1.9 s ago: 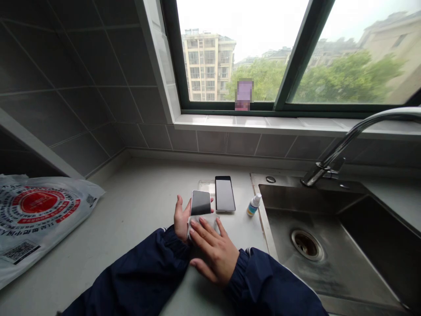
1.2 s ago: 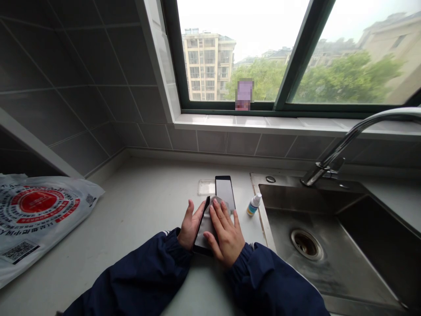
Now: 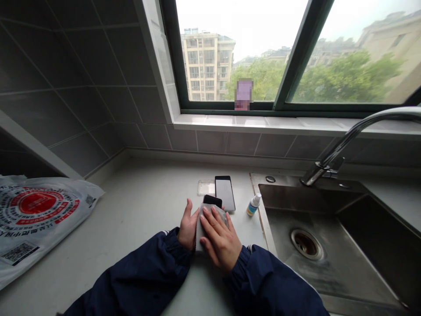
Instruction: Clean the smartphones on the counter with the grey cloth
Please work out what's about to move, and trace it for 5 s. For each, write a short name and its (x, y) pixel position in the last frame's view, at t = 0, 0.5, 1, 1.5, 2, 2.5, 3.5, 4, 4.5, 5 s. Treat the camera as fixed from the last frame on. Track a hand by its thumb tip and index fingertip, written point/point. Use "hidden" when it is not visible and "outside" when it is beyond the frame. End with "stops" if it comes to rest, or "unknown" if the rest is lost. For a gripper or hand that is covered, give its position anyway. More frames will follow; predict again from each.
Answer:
pink smartphone: (209, 221) (208, 235) (206, 218) (202, 218) (206, 230) (207, 227) (207, 237) (203, 225) (199, 215) (197, 210)
left hand: (192, 199)/(218, 200) (200, 204)/(220, 199) (189, 197)/(212, 197) (188, 195)/(209, 193) (197, 200)/(219, 197) (195, 199)/(219, 199) (199, 203)/(224, 204) (193, 195)/(213, 194) (187, 194)/(205, 191) (181, 193)/(204, 193)
right hand: (206, 238)/(201, 216) (216, 225)/(216, 204) (200, 246)/(195, 223) (206, 236)/(204, 214) unknown

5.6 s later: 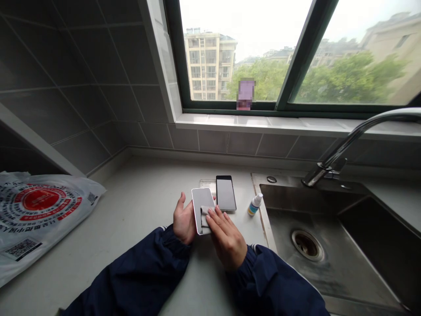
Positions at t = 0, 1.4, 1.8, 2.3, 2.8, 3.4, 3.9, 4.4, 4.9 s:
pink smartphone: (203, 211) (206, 204) (197, 204) (203, 213) (204, 215) (210, 224) (209, 236) (204, 213) (208, 216)
grey cloth: (209, 218) (210, 250) (208, 254) (233, 209) (206, 220) (212, 220) (215, 218) (206, 224) (209, 223)
left hand: (187, 193)/(209, 192) (188, 194)/(212, 192) (181, 192)/(207, 193) (190, 194)/(215, 203) (191, 197)/(215, 201) (204, 203)/(218, 207) (209, 207)/(223, 204) (194, 197)/(214, 203) (201, 199)/(219, 205)
right hand: (217, 230)/(207, 215) (215, 221)/(205, 223) (207, 231)/(205, 237) (235, 206)/(231, 198) (198, 252)/(197, 220) (200, 246)/(201, 215) (205, 236)/(211, 208) (196, 255)/(194, 223) (198, 250)/(198, 219)

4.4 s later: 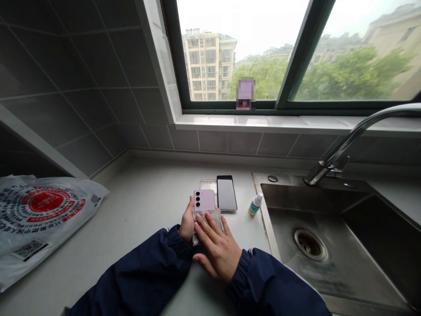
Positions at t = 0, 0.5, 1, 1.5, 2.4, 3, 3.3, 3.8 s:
pink smartphone: (205, 213) (208, 216) (209, 238) (209, 223) (209, 224) (209, 226) (209, 234) (209, 227)
grey cloth: (207, 224) (210, 222) (214, 219) (211, 221) (210, 220) (210, 216) (213, 214) (210, 216)
left hand: (195, 197)/(214, 203) (201, 199)/(219, 205) (210, 207)/(225, 205) (204, 201)/(222, 204) (204, 201)/(222, 203) (204, 202)/(222, 203) (209, 206)/(228, 206) (205, 204)/(222, 207)
right hand: (197, 254)/(195, 223) (199, 250)/(198, 219) (208, 234)/(211, 207) (202, 243)/(204, 214) (205, 241)/(204, 214) (209, 236)/(207, 213) (208, 235)/(210, 209) (204, 241)/(203, 214)

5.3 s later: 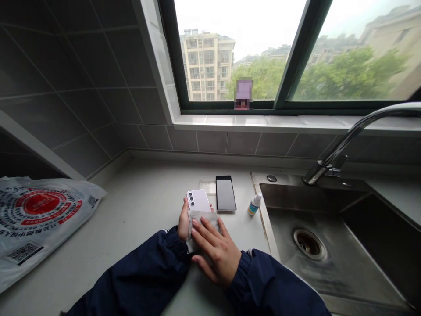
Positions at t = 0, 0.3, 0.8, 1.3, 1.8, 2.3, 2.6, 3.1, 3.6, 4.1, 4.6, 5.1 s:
pink smartphone: (200, 211) (204, 214) (209, 236) (207, 226) (206, 223) (208, 236) (206, 218) (198, 211) (207, 230) (206, 228) (206, 222) (201, 213)
grey cloth: (201, 226) (203, 223) (211, 221) (207, 221) (206, 222) (210, 223) (205, 224) (202, 221) (210, 221) (208, 222) (207, 225) (207, 221)
left hand: (188, 198)/(211, 205) (195, 199)/(215, 207) (207, 211)/(221, 208) (202, 205)/(219, 209) (201, 202)/(219, 203) (207, 205)/(224, 204) (199, 201)/(217, 204) (188, 198)/(209, 202) (206, 203)/(223, 203) (204, 203)/(221, 205) (201, 200)/(218, 204) (189, 197)/(211, 200)
right hand: (197, 256)/(191, 230) (199, 252)/(196, 222) (205, 238)/(208, 210) (203, 242)/(202, 216) (204, 241)/(203, 215) (209, 232)/(212, 207) (202, 245)/(198, 221) (202, 242)/(196, 228) (208, 232)/(213, 206) (204, 240)/(204, 214) (204, 243)/(200, 219) (209, 238)/(200, 225)

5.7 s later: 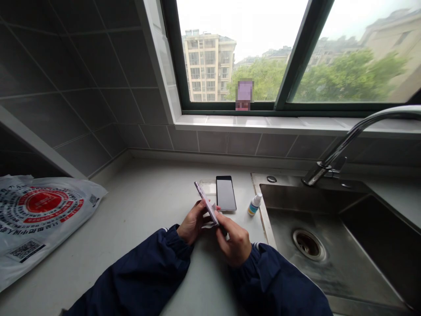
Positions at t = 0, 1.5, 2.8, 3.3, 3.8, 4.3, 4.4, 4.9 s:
pink smartphone: (207, 204) (204, 196) hidden (206, 191) (206, 189) stops
grey cloth: (209, 223) (201, 240) (202, 239) (200, 239) (201, 241) (204, 246) (213, 237) (226, 231)
left hand: (205, 200)/(212, 203) (196, 191)/(203, 186) unknown
right hand: (221, 227)/(213, 212) (210, 243)/(199, 236) (209, 244)/(198, 237) (209, 243)/(198, 238) (209, 244)/(198, 238) (209, 238)/(202, 233) (216, 227)/(211, 222) (229, 210)/(236, 202)

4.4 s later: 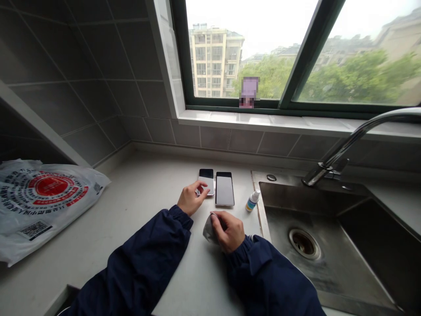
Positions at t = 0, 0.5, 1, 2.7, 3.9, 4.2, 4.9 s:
grey cloth: (210, 228) (223, 224) (226, 221) hidden (227, 212) (226, 215) (221, 169)
black smartphone: (225, 189) (225, 189) (224, 189) (212, 189) (206, 195) (207, 196) (208, 201)
left hand: (210, 191)/(208, 188) (219, 203)/(216, 201) (219, 204)/(217, 199) (202, 183)/(217, 187) (193, 181)/(216, 189) (194, 182)/(218, 194) (198, 185)/(221, 194)
right hand: (213, 219)/(209, 215) (227, 204)/(234, 197) (230, 203)/(230, 202) unknown

